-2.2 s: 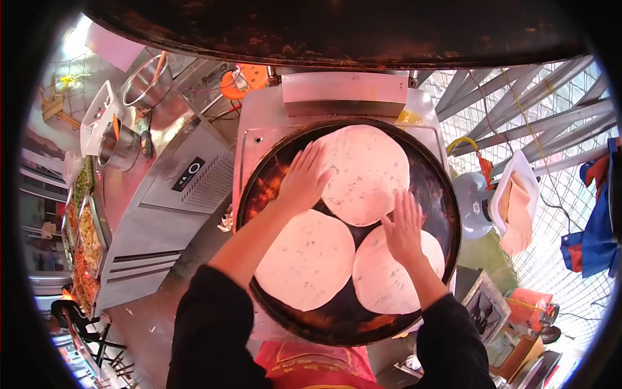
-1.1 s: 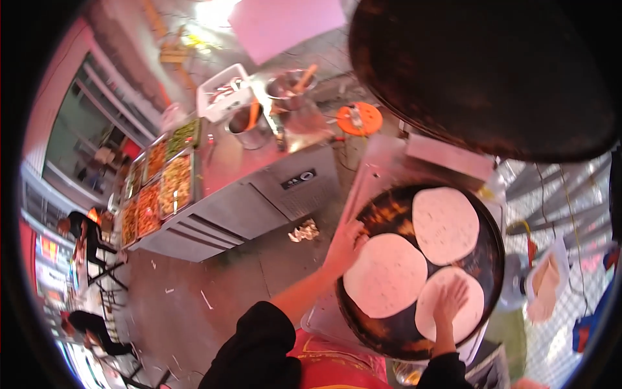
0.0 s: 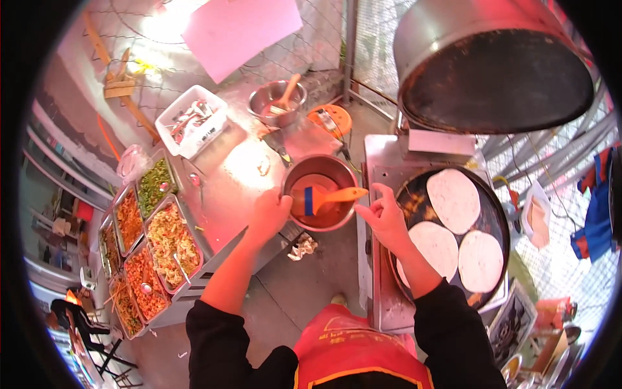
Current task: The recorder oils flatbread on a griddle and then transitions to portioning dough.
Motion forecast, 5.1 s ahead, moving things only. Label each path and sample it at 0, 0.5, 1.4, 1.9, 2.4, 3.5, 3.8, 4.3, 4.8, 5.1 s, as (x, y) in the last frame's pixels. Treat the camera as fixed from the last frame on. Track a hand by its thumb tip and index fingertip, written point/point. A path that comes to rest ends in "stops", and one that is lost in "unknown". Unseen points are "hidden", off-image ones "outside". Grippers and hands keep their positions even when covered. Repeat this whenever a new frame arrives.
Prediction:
steel oil cup: (320, 193) (394, 242) (374, 230) (363, 238) (386, 235) (431, 234) (464, 239) (442, 231) (439, 237) (438, 239)
orange-handled oil brush with blue band: (326, 197) (393, 242) (453, 253) (431, 277) (437, 287) (481, 237) (480, 246) (505, 250) (513, 277) (470, 277)
left hand: (285, 198)/(281, 203) (365, 239)/(357, 241) (340, 236)/(335, 236) (326, 250)/(322, 254) (348, 244)/(345, 247) (401, 237)/(395, 231) (440, 239)/(435, 232) (415, 233)/(410, 229) (410, 239)/(406, 234) (409, 240)/(405, 236)
right hand: (364, 209)/(377, 188) (387, 244)/(388, 239) (460, 253)/(454, 257) (415, 288)/(412, 281) (419, 308)/(419, 299) (479, 242)/(475, 238) (476, 248)/(473, 247) (497, 252)/(499, 245) (508, 278)/(504, 281) (450, 289)/(453, 278)

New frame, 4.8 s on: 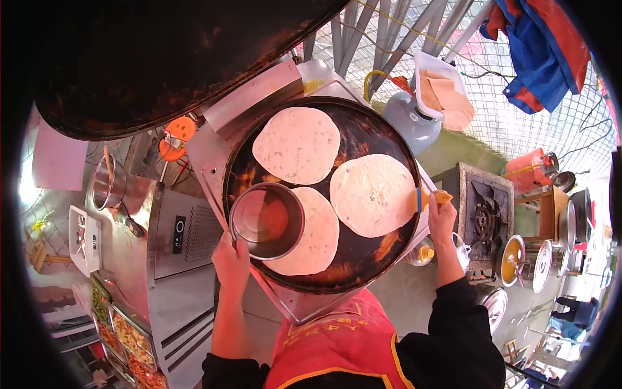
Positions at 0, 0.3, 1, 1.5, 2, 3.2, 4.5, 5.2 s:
steel oil cup: (267, 221) (266, 224) (268, 223) (274, 206) (222, 219) (237, 215) (190, 282) (118, 273)
orange-handled oil brush with blue band: (430, 198) (341, 242) (386, 239) (292, 198) (341, 109) (354, 139) (198, 272) hidden
left hand: (239, 241)/(235, 235) (237, 243)/(234, 239) (240, 241)/(237, 233) (253, 217)/(246, 213) (207, 242)/(196, 236) (218, 238)/(208, 232) (186, 302)/(187, 302) (129, 290)/(131, 291)
right hand: (430, 196)/(427, 200) (342, 253)/(338, 241) (391, 242)/(383, 231) (289, 199)/(291, 196) (341, 102)/(341, 108) (349, 136)/(348, 138) (203, 259)/(200, 250) (309, 301)/(310, 288)

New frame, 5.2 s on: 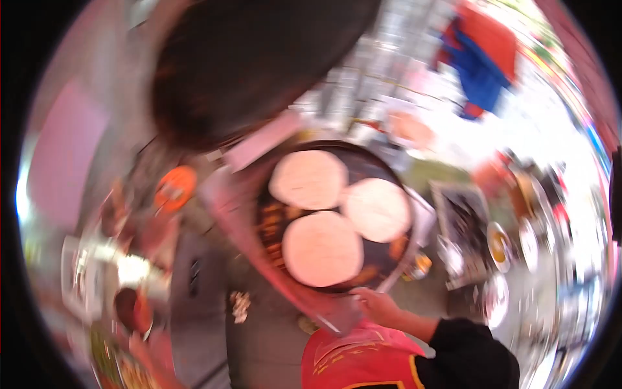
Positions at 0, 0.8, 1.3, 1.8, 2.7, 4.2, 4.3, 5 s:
left hand: (150, 331)/(151, 333) (435, 295)/(429, 291) (523, 329)/(523, 323) unknown
right hand: (359, 302)/(356, 291) (487, 353)/(489, 347) (518, 369)/(518, 367) outside (544, 331)/(542, 333) (569, 290)/(568, 291) (567, 295)/(566, 296) (571, 290)/(571, 291)

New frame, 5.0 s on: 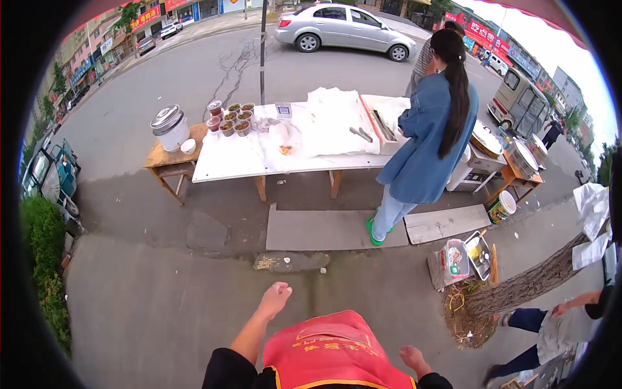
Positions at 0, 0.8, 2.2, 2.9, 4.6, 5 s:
stained white cover cloth: (337, 123) (337, 123) (360, 97) (343, 114) hidden hidden
left hand: (288, 288)/(284, 284) (299, 131)/(291, 127) (339, 138)/(339, 138) (319, 123)/(316, 116) (363, 292)/(362, 295) outside
right hand: (400, 351)/(401, 349) (362, 142)/(362, 134) (380, 86)/(382, 85) (359, 159)/(366, 157) (296, 374)/(298, 380) outside

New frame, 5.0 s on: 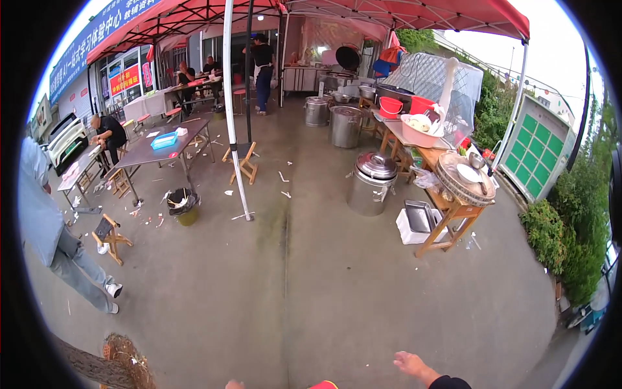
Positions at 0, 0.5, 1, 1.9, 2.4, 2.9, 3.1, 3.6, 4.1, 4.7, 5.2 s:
slotted metal tongs: hidden hidden hidden hidden hidden (343, 79) (334, 64) (330, 67) (336, 73) (338, 71) (345, 73)
left hand: (250, 385)/(247, 380) (282, 270)/(280, 271) (274, 169)/(273, 173) (274, 133)/(272, 134) (291, 91)/(291, 93) (263, 103)/(263, 104) (281, 89)/(281, 91) (291, 90)/(291, 91) (308, 78)/(308, 79) (308, 83)/(307, 84) (309, 83)/(309, 84)
right hand: (397, 366)/(399, 359) (421, 305)/(421, 306) (380, 139)/(385, 138) (375, 122)/(378, 122) (351, 112)/(354, 112) (335, 83)/(337, 85) (328, 67)/(332, 68) (329, 68)/(328, 69) (336, 73)/(336, 74) (337, 71)/(338, 72) (343, 73)/(344, 74)

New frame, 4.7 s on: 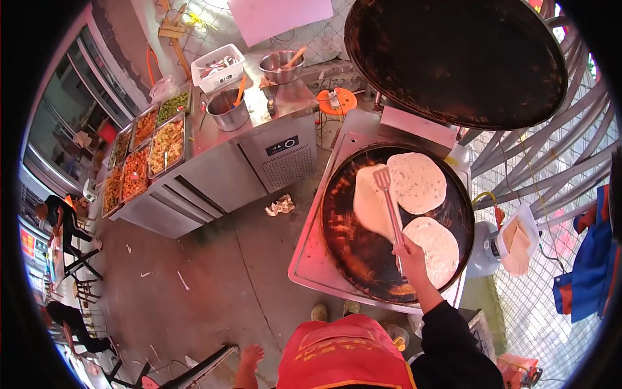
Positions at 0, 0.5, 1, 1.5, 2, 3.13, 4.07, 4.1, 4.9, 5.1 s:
round flatbread: (418, 182) (418, 182) (418, 182) (448, 164) (418, 179) stops
round flatbread: (375, 202) (367, 220) stops
round flatbread: (431, 252) (431, 252) (431, 252) (431, 252) (431, 252) (447, 241) (429, 246) stops
slotted metal tongs: (393, 216) (433, 230) (447, 205) (445, 178) (425, 235) (433, 256) (375, 282) (372, 281) (411, 312) (409, 319)
left hand: (260, 344)/(263, 347) (261, 335)/(262, 334) (261, 328)/(263, 330) (257, 337)/(268, 323) (248, 317)/(250, 316) (257, 309)/(257, 309) (92, 251)/(81, 246) (113, 250)/(102, 248) (230, 270)/(217, 264) (231, 279)/(226, 275)
right hand: (396, 245)/(395, 242) (435, 261)/(436, 255) (455, 221)/(450, 225) (441, 209)/(444, 200) (417, 272)/(423, 262) (435, 298)/(450, 281) (381, 301)/(377, 303) (378, 301)/(374, 301) (409, 330)/(405, 331) (420, 339)/(411, 344)

